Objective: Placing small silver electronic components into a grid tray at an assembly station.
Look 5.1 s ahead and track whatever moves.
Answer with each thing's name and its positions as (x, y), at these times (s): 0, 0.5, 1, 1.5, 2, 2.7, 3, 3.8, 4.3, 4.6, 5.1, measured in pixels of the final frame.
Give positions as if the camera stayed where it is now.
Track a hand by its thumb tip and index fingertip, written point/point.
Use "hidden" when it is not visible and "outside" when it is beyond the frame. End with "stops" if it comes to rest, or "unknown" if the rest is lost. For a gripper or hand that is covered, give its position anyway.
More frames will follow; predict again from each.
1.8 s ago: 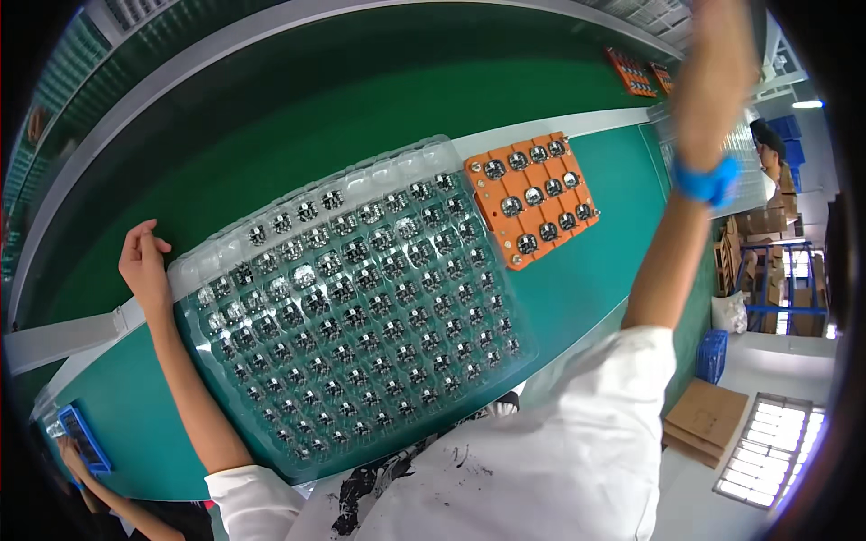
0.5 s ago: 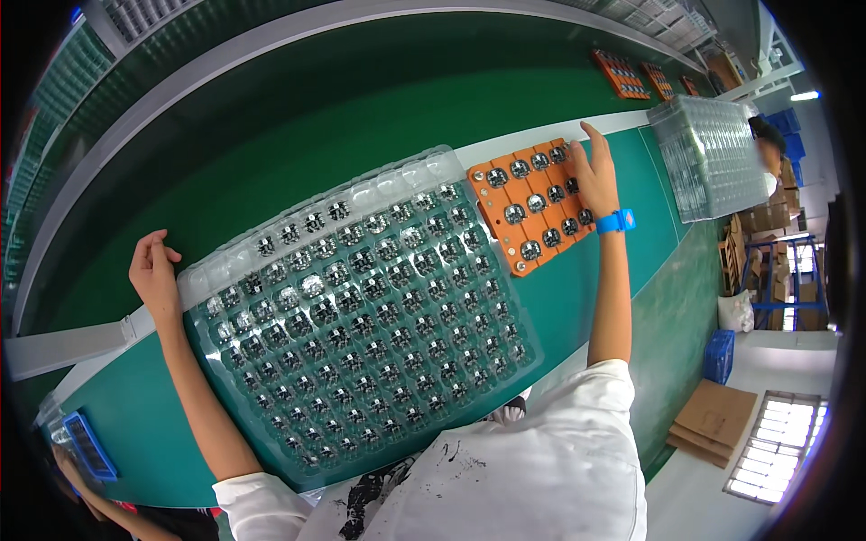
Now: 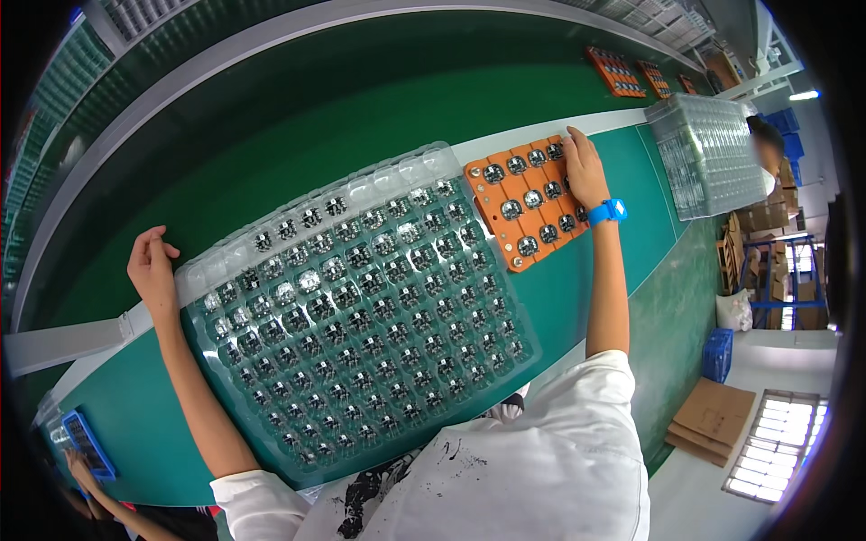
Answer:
right hand: (568, 139)/(571, 128) (592, 151)/(593, 140) (577, 160)/(585, 146) (565, 161)/(582, 139) (561, 162)/(579, 139) (571, 200)/(564, 190) (567, 201)/(561, 194) (591, 208)/(587, 200) (601, 224)/(595, 212) (589, 198)/(581, 166) (541, 202)/(539, 153)

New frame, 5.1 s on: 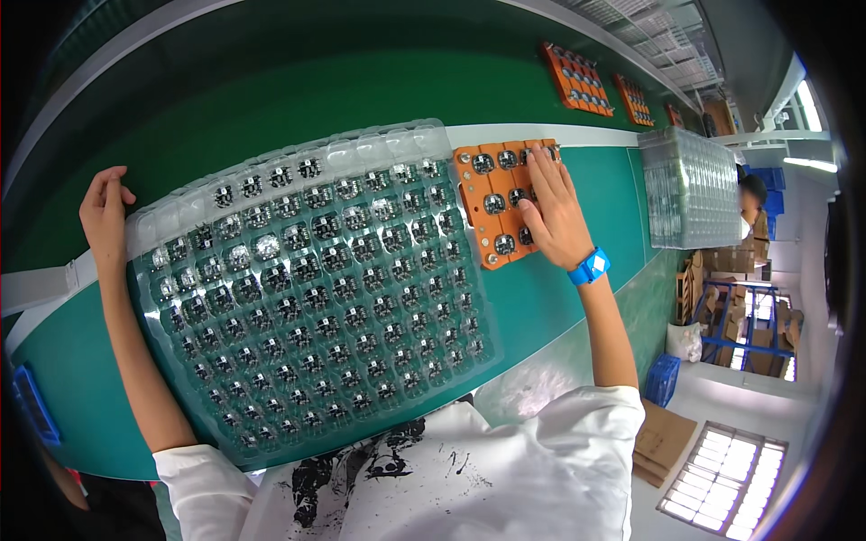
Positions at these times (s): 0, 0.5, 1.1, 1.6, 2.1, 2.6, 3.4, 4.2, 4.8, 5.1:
orange twelve-slot fixture: (511, 202) (511, 202) (511, 202) (511, 202) (515, 200) (495, 174) (427, 48) (367, 20) (327, 18) (327, 18)
clear plastic grid tray: (317, 292) (317, 292) (317, 292) (317, 292) (317, 292) (319, 289) (313, 279) (314, 275) (321, 271) (321, 271)
left hand: (115, 174)/(123, 168) (118, 174)/(126, 166) (118, 174)/(126, 166) (117, 178)/(126, 171) (123, 187)/(133, 180) (134, 288)/(139, 259) (129, 277)/(133, 264) (106, 194)/(115, 183) (134, 156)/(147, 147) (135, 155)/(148, 150)

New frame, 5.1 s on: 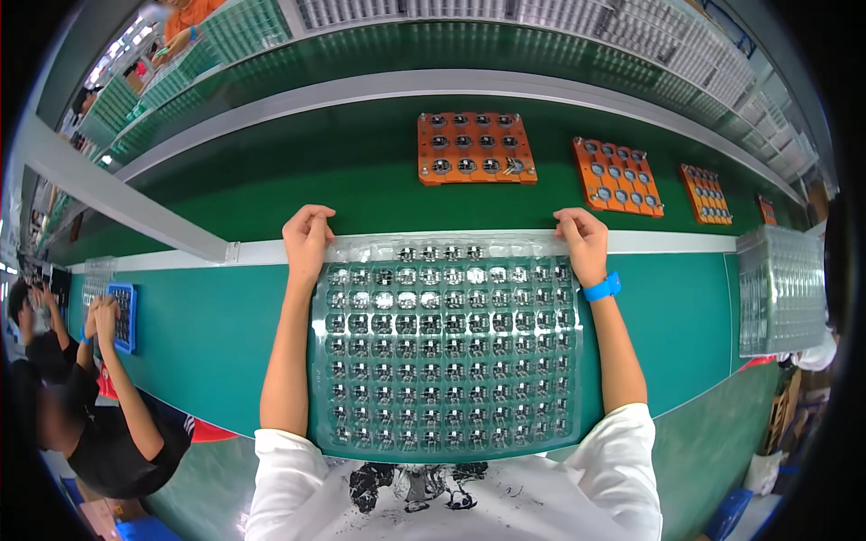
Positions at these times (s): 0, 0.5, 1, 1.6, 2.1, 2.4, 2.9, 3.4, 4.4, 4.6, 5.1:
small silver component: (452, 253) (452, 253) (452, 253) (452, 253) (452, 253) (452, 253) (452, 253) (452, 253) (452, 253) (468, 222) (501, 193)
small silver component: hidden hidden hidden hidden hidden hidden hidden hidden (394, 255) (388, 248) (396, 237)
left hand: (322, 212)/(332, 213) (324, 213)/(334, 214) (330, 215)/(342, 216) (333, 216)/(343, 217) (335, 215)/(345, 216) (335, 218)/(343, 218) (347, 229)/(350, 225) (384, 278)/(378, 269) (394, 246)/(380, 245) (391, 236)/(389, 235) (390, 235)/(401, 225)
right hand: (563, 216)/(556, 217) (563, 216)/(555, 216) (494, 158)/(495, 154) (494, 163)/(487, 154) (500, 155)/(495, 150) (491, 214)/(486, 213) (483, 260)/(480, 257) (476, 256)/(475, 253) (462, 259)/(465, 256) (485, 228)/(487, 224) (519, 191)/(521, 190)

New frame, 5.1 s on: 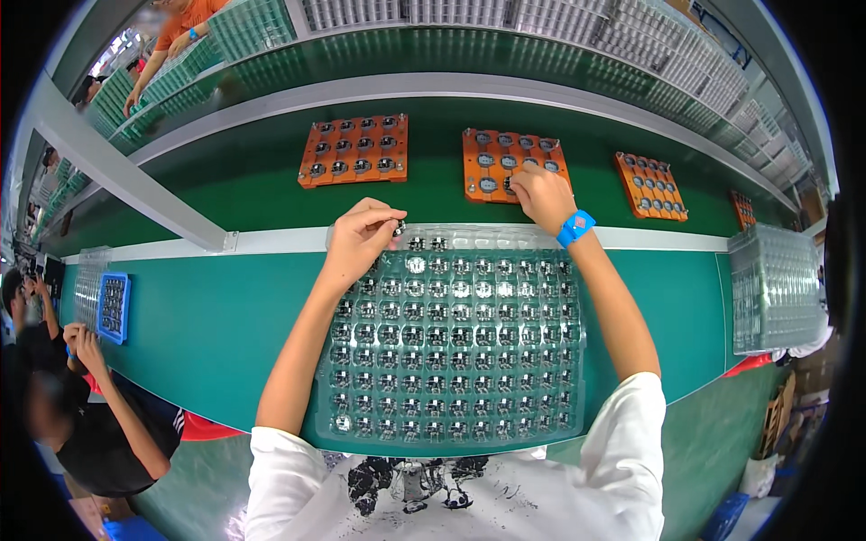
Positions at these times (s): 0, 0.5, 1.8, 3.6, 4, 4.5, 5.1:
small silver component: (510, 185) (421, 189) stops
small silver component: (399, 226) (406, 216) (444, 183) (343, 192) stops
left hand: (392, 223)/(404, 213) (397, 228)/(401, 221) (444, 186)/(440, 184) (391, 156)/(391, 151) (386, 163)/(387, 159) (369, 164)/(373, 159) (346, 276)/(345, 269)
right hand: (517, 185)/(518, 183) (528, 182)/(526, 182) (501, 188)/(499, 187) (475, 184)/(479, 183) (470, 193)/(473, 193) (456, 189)/(461, 188) (425, 256)/(432, 254)

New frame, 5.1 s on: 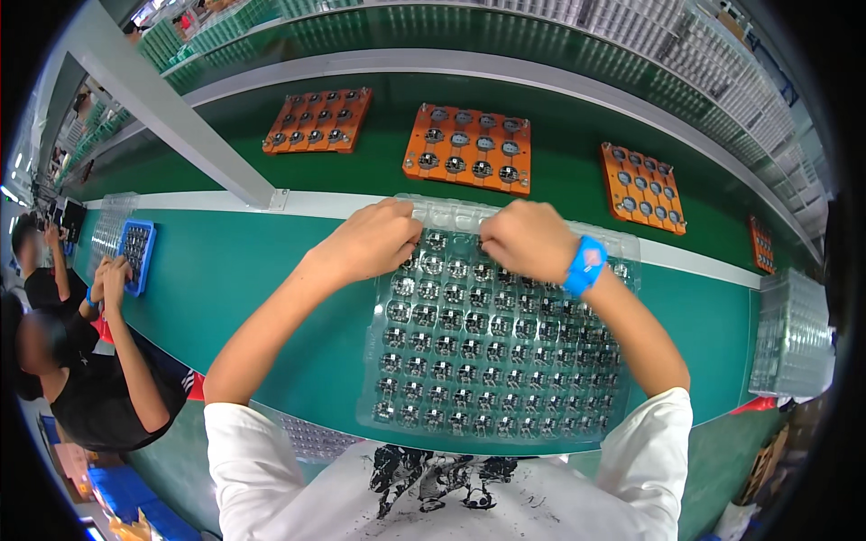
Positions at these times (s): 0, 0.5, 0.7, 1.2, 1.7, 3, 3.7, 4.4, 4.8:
small silver component: hidden hidden hidden hidden hidden (516, 270) (616, 202) stops
small silver component: hidden hidden hidden hidden hidden hidden (622, 267) (622, 270) (604, 190)
left hand: (408, 250)/(406, 242) (443, 127)/(442, 124) (441, 129)/(439, 128) (422, 140)/(429, 134) (414, 123)/(412, 110) (431, 246)/(434, 236) (556, 176)/(554, 175) (535, 179)/(530, 177) (525, 180)/(517, 181)
right hand: (494, 241)/(500, 240) (501, 145)/(502, 145) (508, 153)/(505, 147) (493, 149)/(488, 146) (465, 135)/(473, 121) (511, 259)/(515, 252) (604, 194)/(604, 192) (633, 276)/(631, 272) (616, 194)/(616, 192)

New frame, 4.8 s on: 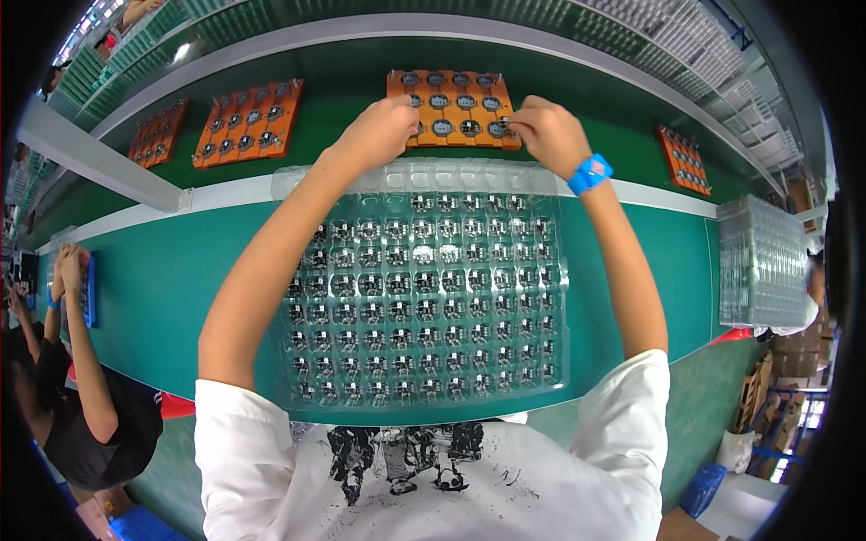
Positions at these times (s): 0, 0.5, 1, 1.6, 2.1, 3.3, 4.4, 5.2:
small silver component: (503, 124) (485, 130) (451, 130) (451, 130) (451, 130) (451, 130) (451, 130) hidden
small silver component: (422, 203) (422, 203) (421, 130) (401, 132) (399, 135) (374, 138) (374, 138) hidden
small silver component: (495, 203) (495, 203) (497, 203) (462, 105) (442, 107) (404, 107) hidden hidden
left hand: (412, 129)/(405, 131) (414, 164)/(412, 156) (420, 147)/(413, 144) (392, 132)/(390, 129) (384, 135)/(379, 133) (321, 109)/(317, 106) (291, 112)/(279, 90) (308, 120)/(298, 96)
right hand: (517, 126)/(517, 124) (493, 127)/(490, 127) (507, 220)/(502, 209) (480, 109)/(478, 108) (447, 111)/(446, 106) (465, 248)/(458, 230) (362, 107)/(365, 107) (318, 120)/(331, 83)

